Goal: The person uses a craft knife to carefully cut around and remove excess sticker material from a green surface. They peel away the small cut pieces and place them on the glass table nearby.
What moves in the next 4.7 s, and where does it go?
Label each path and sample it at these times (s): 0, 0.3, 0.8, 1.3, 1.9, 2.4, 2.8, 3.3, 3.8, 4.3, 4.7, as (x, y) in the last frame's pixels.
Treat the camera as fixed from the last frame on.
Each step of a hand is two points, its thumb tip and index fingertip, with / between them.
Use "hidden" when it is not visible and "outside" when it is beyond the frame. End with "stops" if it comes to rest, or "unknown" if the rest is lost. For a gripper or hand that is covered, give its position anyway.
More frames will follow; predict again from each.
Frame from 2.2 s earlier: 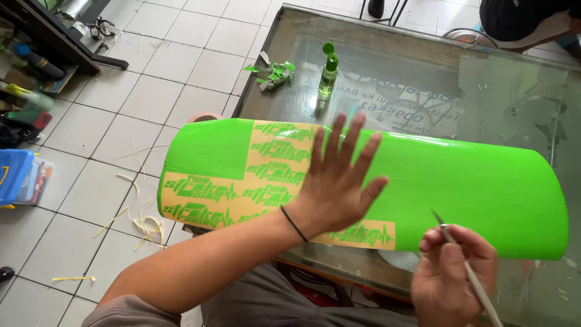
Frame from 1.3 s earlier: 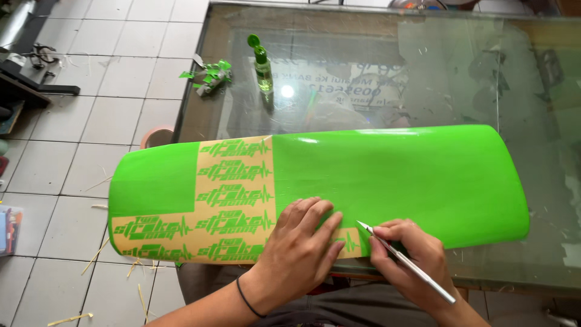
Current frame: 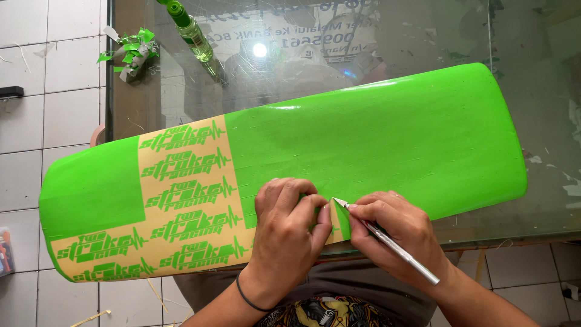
silver craft knife: (387, 241) (391, 240) (372, 245) (368, 245) (355, 253) (352, 254) (347, 251) (336, 252) (336, 255) (333, 263) (325, 254)
long thin strip of green vinyl: hidden hidden (312, 208) (299, 210) (289, 211) (278, 212) (265, 215) (260, 216) (253, 219) (243, 218) (231, 219)
left hand: (328, 204)/(323, 206) (322, 206)/(317, 207) (306, 208)/(303, 209) (289, 213)/(286, 214) (276, 214)/(274, 213) (264, 214)/(262, 213) (244, 217)/(244, 213) (235, 220)/(234, 217) (226, 220)/(225, 215) (210, 220)/(211, 215) (196, 221)/(198, 218)
right hand: (350, 218)/(353, 214) (352, 219)/(354, 214) (336, 224)/(338, 218) (331, 226)/(330, 221) (319, 228)/(321, 226) (312, 227)/(315, 226) (309, 229)/(309, 226) (300, 233)/(301, 230) (300, 232)/(300, 232) (295, 236)/(294, 232) (290, 235)/(289, 233)

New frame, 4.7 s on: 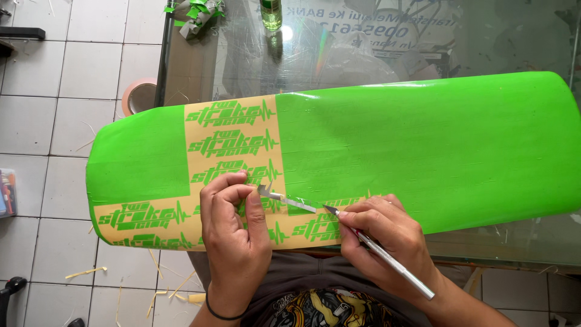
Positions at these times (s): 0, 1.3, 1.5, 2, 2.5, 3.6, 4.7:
silver craft knife: (379, 251) (366, 248) (368, 247) (362, 245) (362, 246) (353, 245) (344, 242)
long thin strip of green vinyl: (286, 200) (272, 203) (271, 208) (266, 208) (261, 209) (247, 206) (236, 201)
left hand: (252, 196)/(252, 192) (233, 205)/(235, 203) (235, 209)/(241, 208) (234, 206)/(241, 208) (224, 204)/(229, 205) (197, 202)/(203, 200) (182, 198)/(191, 193)
right hand: (341, 225)/(343, 223) (327, 228)/(327, 223) (330, 228)/(329, 222) (319, 226)/(327, 223) (323, 226)/(326, 222) (319, 226)/(321, 223) (315, 227)/(313, 220)

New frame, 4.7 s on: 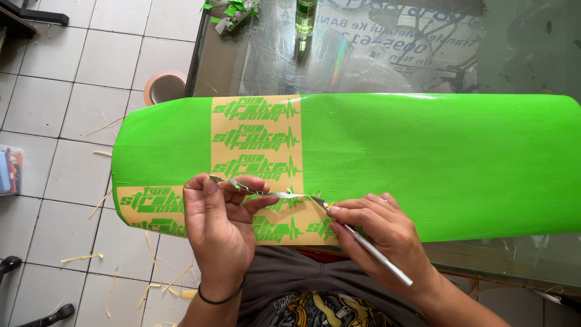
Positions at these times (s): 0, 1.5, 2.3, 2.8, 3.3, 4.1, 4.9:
silver craft knife: (361, 241) (349, 196) (465, 239) (452, 253) (451, 252) (448, 248) (451, 246)
left hand: (208, 184)/(216, 180) (241, 13)/(242, 19) (353, 224)/(339, 177) (392, 231)/(392, 200) (392, 228)/(393, 204) (388, 199)/(382, 198) (371, 203)/(369, 201)
right hand: (333, 224)/(333, 217) (344, 206)/(338, 198) (422, 209)/(425, 187) (412, 221)/(423, 224) (409, 219)/(419, 223) (408, 221)/(413, 217) (409, 217)/(416, 204)

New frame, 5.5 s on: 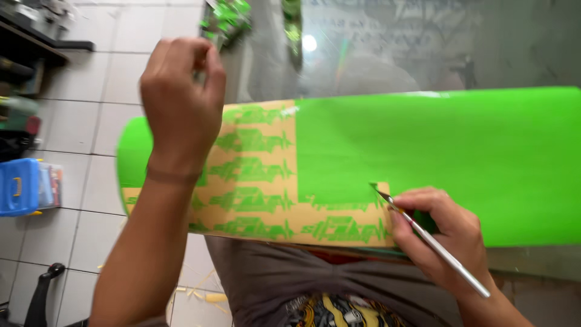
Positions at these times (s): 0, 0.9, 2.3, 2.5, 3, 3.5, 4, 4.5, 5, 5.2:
silver craft knife: (432, 243) (442, 252) (428, 249) (428, 250) (438, 245) (427, 250) (414, 244) (413, 246) (471, 218) (433, 246)
jagged green and white vinyl scrap: hidden hidden (371, 197) (368, 198) (361, 196) (360, 197) (354, 195) (345, 195) (339, 196) (337, 194)
left hand: (214, 55)/(216, 61) (360, 190)/(378, 170) (362, 189)/(358, 193) (359, 189)/(354, 194) (354, 195)/(351, 195) (354, 193)/(349, 195) (347, 196)/(342, 198) (339, 196)/(333, 197) (330, 199)/(325, 199) (327, 200)/(323, 199)
right hand: (392, 217)/(397, 205) (397, 222)/(401, 214) (387, 219)/(390, 213) (386, 219)/(390, 214) (392, 220)/(394, 213) (384, 220)/(385, 212) (375, 220)/(376, 213) (371, 221)/(372, 214) (418, 197)/(424, 186) (386, 214)/(392, 202)

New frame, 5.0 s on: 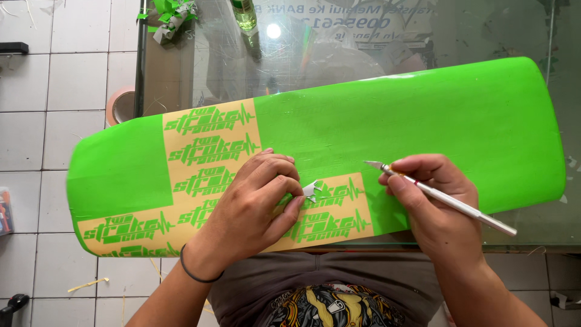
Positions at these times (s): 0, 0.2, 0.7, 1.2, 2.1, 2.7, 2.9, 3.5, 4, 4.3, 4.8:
silver craft knife: (441, 197) (409, 231) (382, 238) (371, 229) (364, 225) (401, 229) (357, 235) (351, 230) (348, 233) (347, 234) (344, 236)
jagged green and white vinyl scrap: (311, 191) (309, 190) (304, 189) (299, 191) (298, 193) (285, 196) (283, 196) (276, 194) (275, 192) (270, 188) (254, 182)
left hand: (302, 196)/(297, 196) (299, 197)/(295, 197) (292, 191)/(287, 194) (285, 194)/(281, 198) (282, 195)/(278, 198) (262, 193)/(260, 198) (260, 191)/(258, 197) (250, 188)/(248, 193) (250, 173)/(250, 180) (245, 170)/(246, 170) (228, 161)/(231, 162)
right hand: (390, 182)/(394, 170) (360, 203)/(365, 191) (339, 210)/(344, 210) (331, 210)/(332, 204) (327, 208)/(328, 202) (354, 205)/(358, 187) (320, 215)/(323, 208) (317, 215)/(316, 207) (311, 217)/(311, 211) (309, 218)/(310, 213) (312, 222)/(307, 210)

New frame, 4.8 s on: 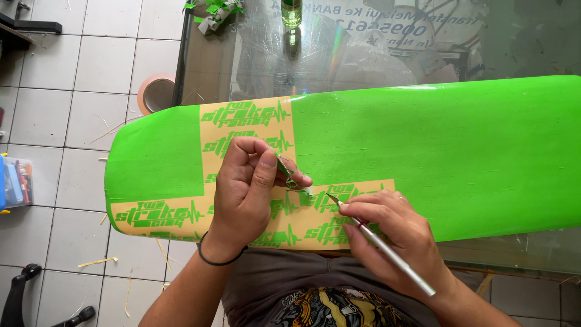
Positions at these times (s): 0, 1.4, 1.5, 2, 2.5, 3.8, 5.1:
silver craft knife: (379, 243) (362, 225) (360, 214) (354, 197) (352, 198) (478, 229) (458, 244)
jagged green and white vinyl scrap: (293, 180) (209, 24) outside (240, 10) (232, 8) hidden hidden
left hand: (271, 156)/(272, 158) outside outside (221, 7)/(229, 18) outside/(218, 4) (368, 265)/(361, 188) (402, 201)/(394, 206)
right hand: (346, 226)/(343, 213) (342, 216)/(337, 207) (346, 209)/(342, 200) (353, 207)/(351, 189) (351, 211)/(352, 190) (435, 207)/(440, 190) (419, 220)/(419, 215)

